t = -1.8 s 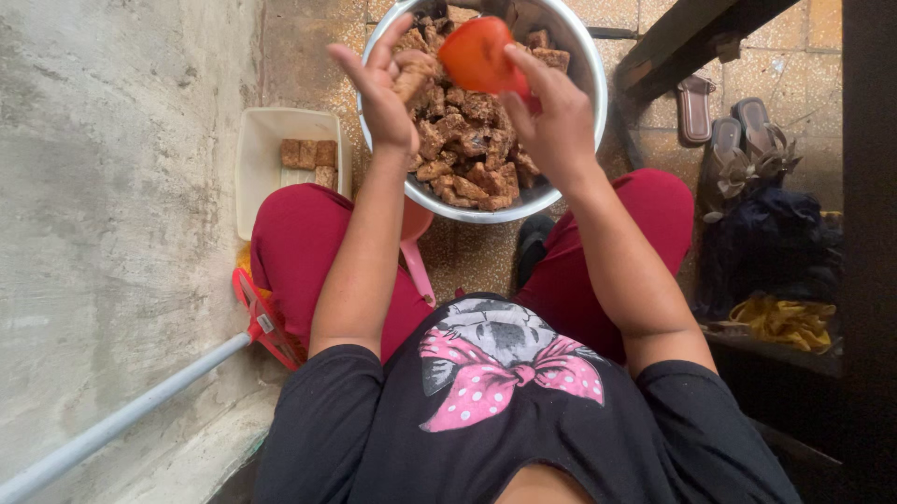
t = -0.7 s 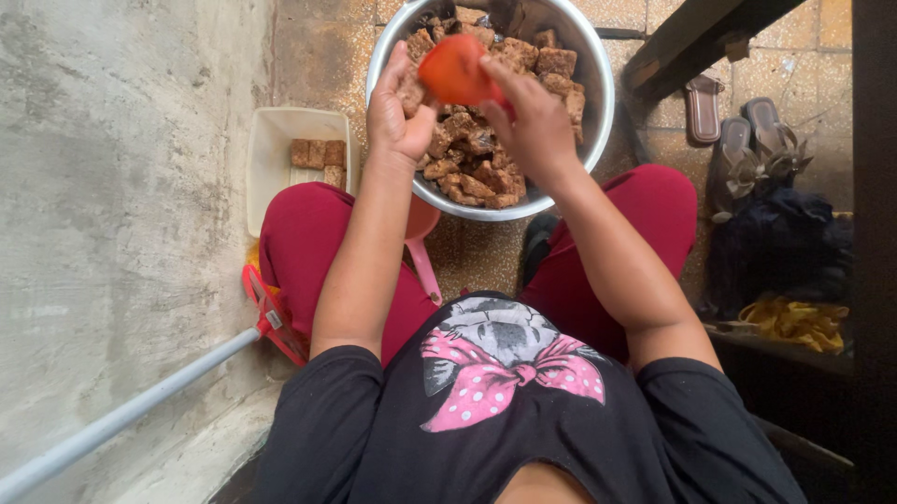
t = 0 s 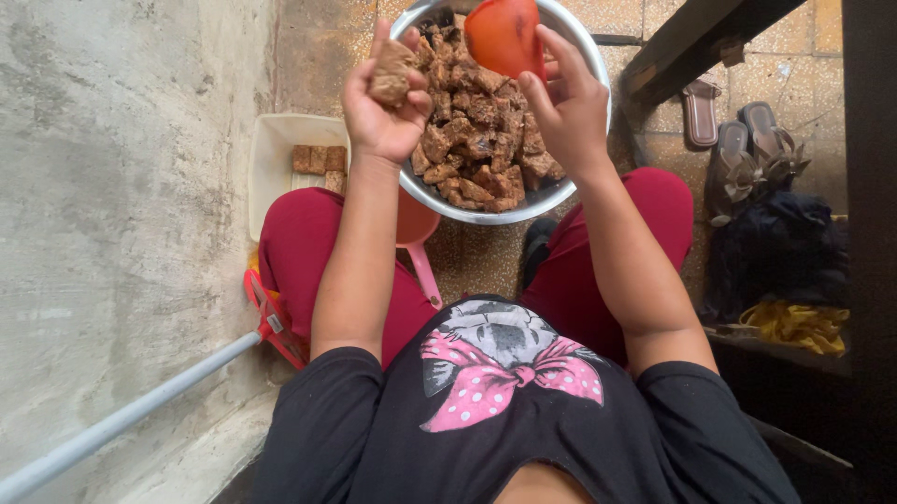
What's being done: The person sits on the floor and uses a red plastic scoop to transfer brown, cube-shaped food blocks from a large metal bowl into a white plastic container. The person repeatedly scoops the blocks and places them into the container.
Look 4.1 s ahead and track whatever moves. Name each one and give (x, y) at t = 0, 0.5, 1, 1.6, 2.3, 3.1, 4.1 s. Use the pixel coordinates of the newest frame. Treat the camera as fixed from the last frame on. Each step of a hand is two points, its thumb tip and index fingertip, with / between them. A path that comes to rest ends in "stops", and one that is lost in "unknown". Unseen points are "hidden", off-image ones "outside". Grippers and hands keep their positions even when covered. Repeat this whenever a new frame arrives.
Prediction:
red plastic scoop: (503, 36) (445, 82) (446, 82) (468, 53) (471, 64) (459, 76) (434, 88)
brown food block: (392, 74) (402, 102) (409, 104) (415, 90) (419, 82) (422, 95) (397, 99)
left hand: (374, 55)/(380, 7) (397, 80)/(407, 48) (359, 72)/(414, 64) (355, 63)/(419, 40) (384, 68)/(410, 17) (391, 74)/(428, 37) (334, 83)/(392, 57)
right hand: (523, 75)/(539, 30) (475, 118)/(478, 73) (473, 112)/(472, 70) (492, 89)/(502, 41) (500, 97)/(504, 48) (491, 106)/(490, 58) (473, 119)/(471, 73)

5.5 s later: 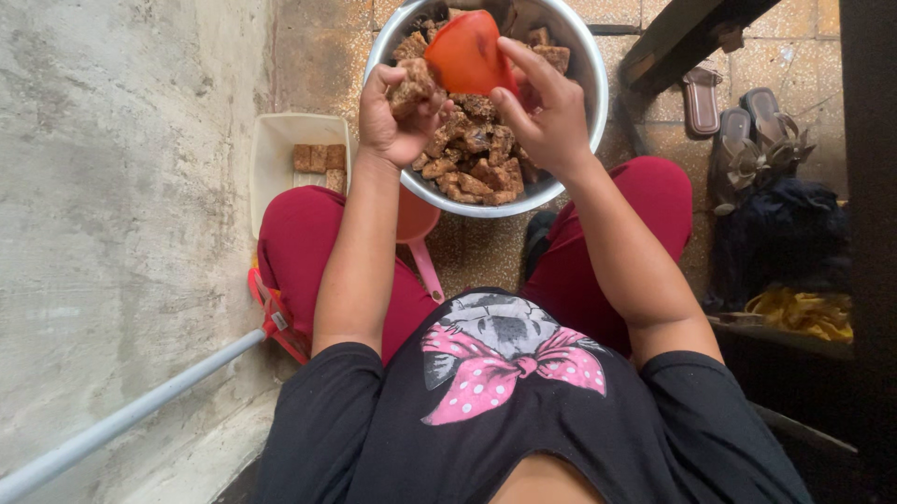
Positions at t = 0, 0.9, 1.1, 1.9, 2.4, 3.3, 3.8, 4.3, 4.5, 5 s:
red plastic scoop: (467, 55) (505, 46) (514, 42) (552, 68) (590, 8) (474, 48) (442, 50) (437, 52) (451, 32) (423, 83)
brown food block: (411, 88) (280, 85) (292, 120) (313, 181) (292, 160) stops
brown food block: hidden hidden hidden hidden hidden (395, 48) (401, 86) (403, 88) (408, 86) (406, 81)
left hand: (401, 70)/(420, 70) (293, 64)/(309, 71) unknown
right hand: (497, 92)/(507, 42) (536, 77)/(542, 32) (543, 76)/(549, 34) (577, 93)/(584, 52) (602, 56)/(631, 6) (503, 78)/(508, 31) (462, 83)/(460, 42) (467, 81)/(469, 38) (468, 73)/(468, 34) (456, 98)/(451, 57)

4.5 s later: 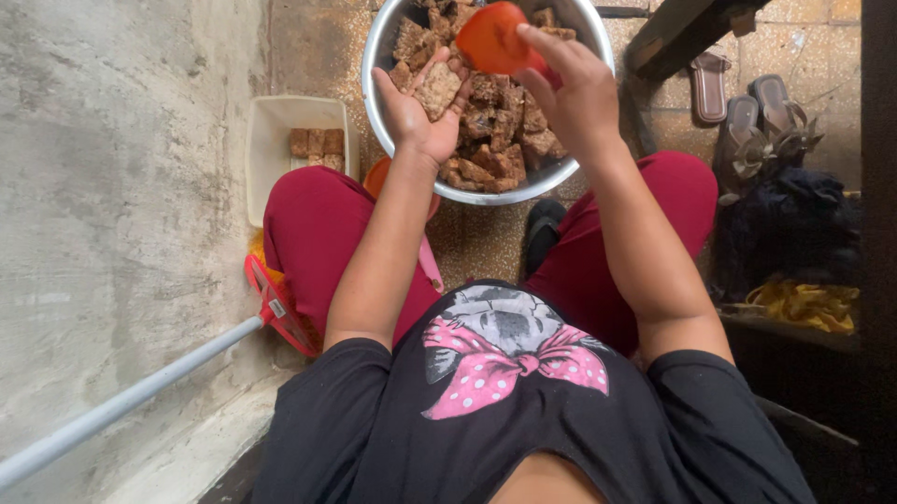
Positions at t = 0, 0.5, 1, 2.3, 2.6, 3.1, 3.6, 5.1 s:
red plastic scoop: (495, 39) (462, 90) (494, 45) (499, 51) (517, 33) (477, 57) (462, 74) (479, 49)
brown food block: (439, 90) (440, 86) (442, 81) (441, 93) (445, 114) (428, 100) (420, 97) (423, 81)
left hand: (371, 67)/(432, 51) (369, 77)/(428, 57) (393, 75)/(450, 43) (391, 69)/(454, 36) (364, 63)/(443, 34) (357, 78)/(430, 56) (420, 69)/(423, 49) (407, 65)/(425, 37)
right hand: (508, 81)/(512, 42) (495, 106)/(493, 65) (514, 84)/(519, 42) (517, 84)/(524, 41) (530, 70)/(541, 25) (495, 93)/(500, 49) (492, 101)/(497, 55) (500, 85)/(502, 42)

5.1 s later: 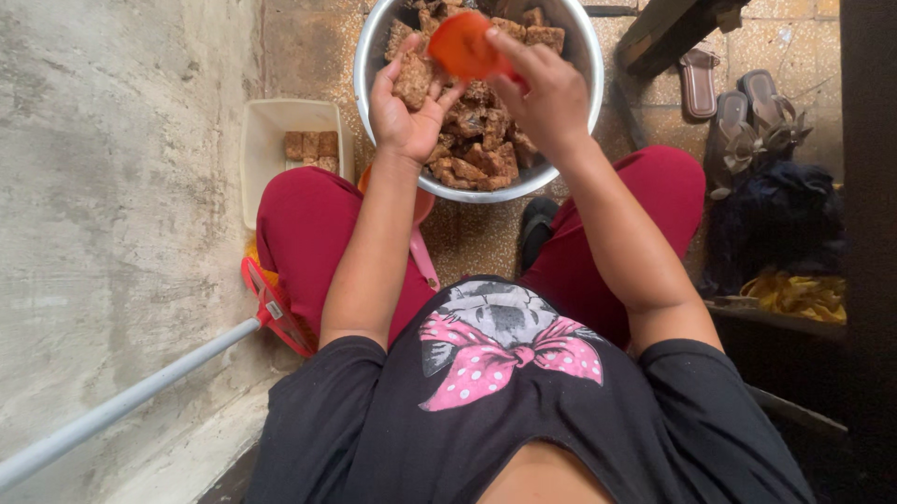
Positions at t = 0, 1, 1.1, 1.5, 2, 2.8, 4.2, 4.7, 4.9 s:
red plastic scoop: (465, 46) (448, 60) (471, 33) (487, 25) (455, 47) (485, 62) (493, 43) (494, 57) (511, 63)
brown food block: (412, 80) (413, 91) (420, 79) (419, 77) (412, 86) (423, 94) hidden (299, 169) (301, 164)
left hand: (395, 64)/(413, 36) (389, 57)/(416, 37) (387, 56)/(419, 38) (372, 54)/(420, 31) (400, 64)/(416, 56) (412, 86)/(430, 62) (246, 82)/(255, 85) (287, 166)/(298, 167) (292, 168)/(301, 165)
right hand: (488, 82)/(488, 39) (482, 86)/(484, 40) (488, 72)/(495, 25) (497, 57)/(508, 15) (486, 78)/(496, 30) (519, 94)/(522, 41) (524, 67)/(530, 23) (523, 82)/(525, 37) (536, 87)/(542, 46)

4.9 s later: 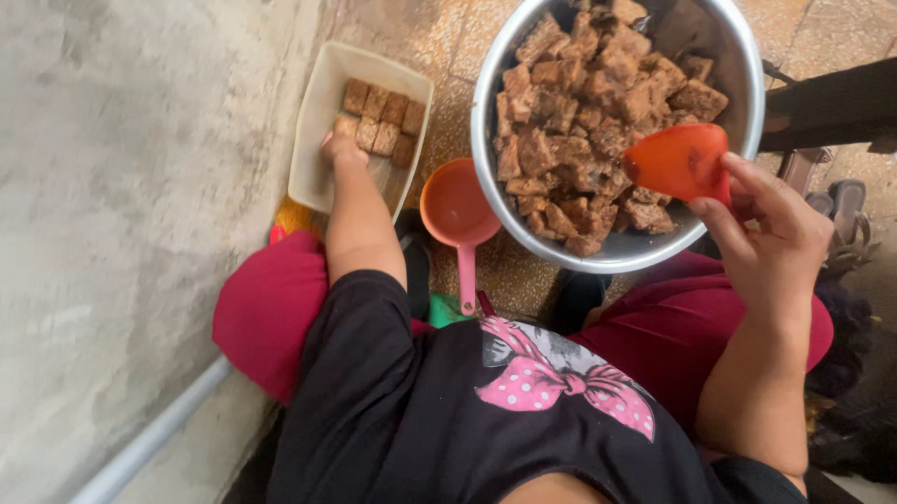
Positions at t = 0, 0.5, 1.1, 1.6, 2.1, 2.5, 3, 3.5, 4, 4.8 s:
red plastic scoop: (680, 161) (727, 137) (741, 130) (770, 131) (766, 127) (759, 126) (759, 126) (753, 135) (705, 124) (662, 139)
brown food block: (345, 127) (371, 159) stops
brown food block: hidden hidden hidden hidden hidden hidden hidden hidden (576, 124) (562, 89)
left hand: (332, 127)/(341, 124) (346, 64)/(326, 51) (679, 88)/(694, 79) (600, 230)/(596, 221) (613, 248)/(594, 229) (632, 266)/(585, 220) (555, 227)/(562, 212) (577, 208)/(578, 194) (566, 90)/(615, 66) (535, 81)/(543, 57)
right hand: (699, 200)/(732, 163) (733, 184)/(777, 148) (759, 166)/(802, 123) (786, 163)/(832, 125) (773, 167)/(821, 123) (765, 169)/(812, 125) (767, 169)/(814, 125) (765, 174)/(802, 132) (738, 157)/(766, 117) (671, 183)/(723, 143)

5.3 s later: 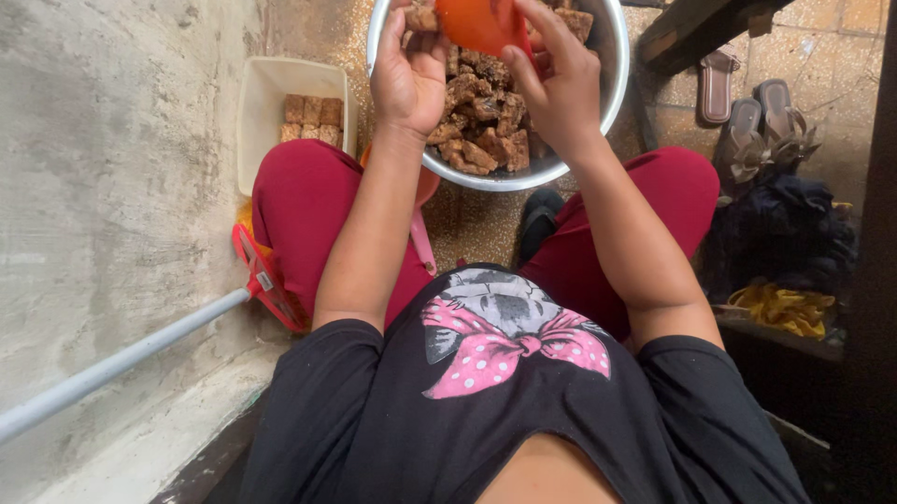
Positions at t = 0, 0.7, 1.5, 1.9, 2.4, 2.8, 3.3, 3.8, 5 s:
red plastic scoop: (479, 20) outside (492, 32) (513, 16) (493, 30) (489, 49) (511, 24) (492, 50) (484, 33)
brown food block: (421, 18) (429, 27) (449, 61) (454, 61) (456, 73) hidden hidden hidden (445, 72)
left hand: (391, 15)/outside (392, 4)/outside (408, 28)/(455, 14) (407, 33)/(449, 25) (401, 29)/(453, 17) (430, 40)/(466, 9) (441, 45)/outside (441, 42)/outside (381, 30)/(457, 19)
right hand: (512, 48)/(525, 2) (561, 16)/outside (522, 61)/(525, 20) (528, 53)/(533, 14) (524, 64)/(530, 21) (523, 73)/(525, 32) (535, 58)/(539, 15) (524, 71)/(525, 26) (517, 59)/(522, 18)

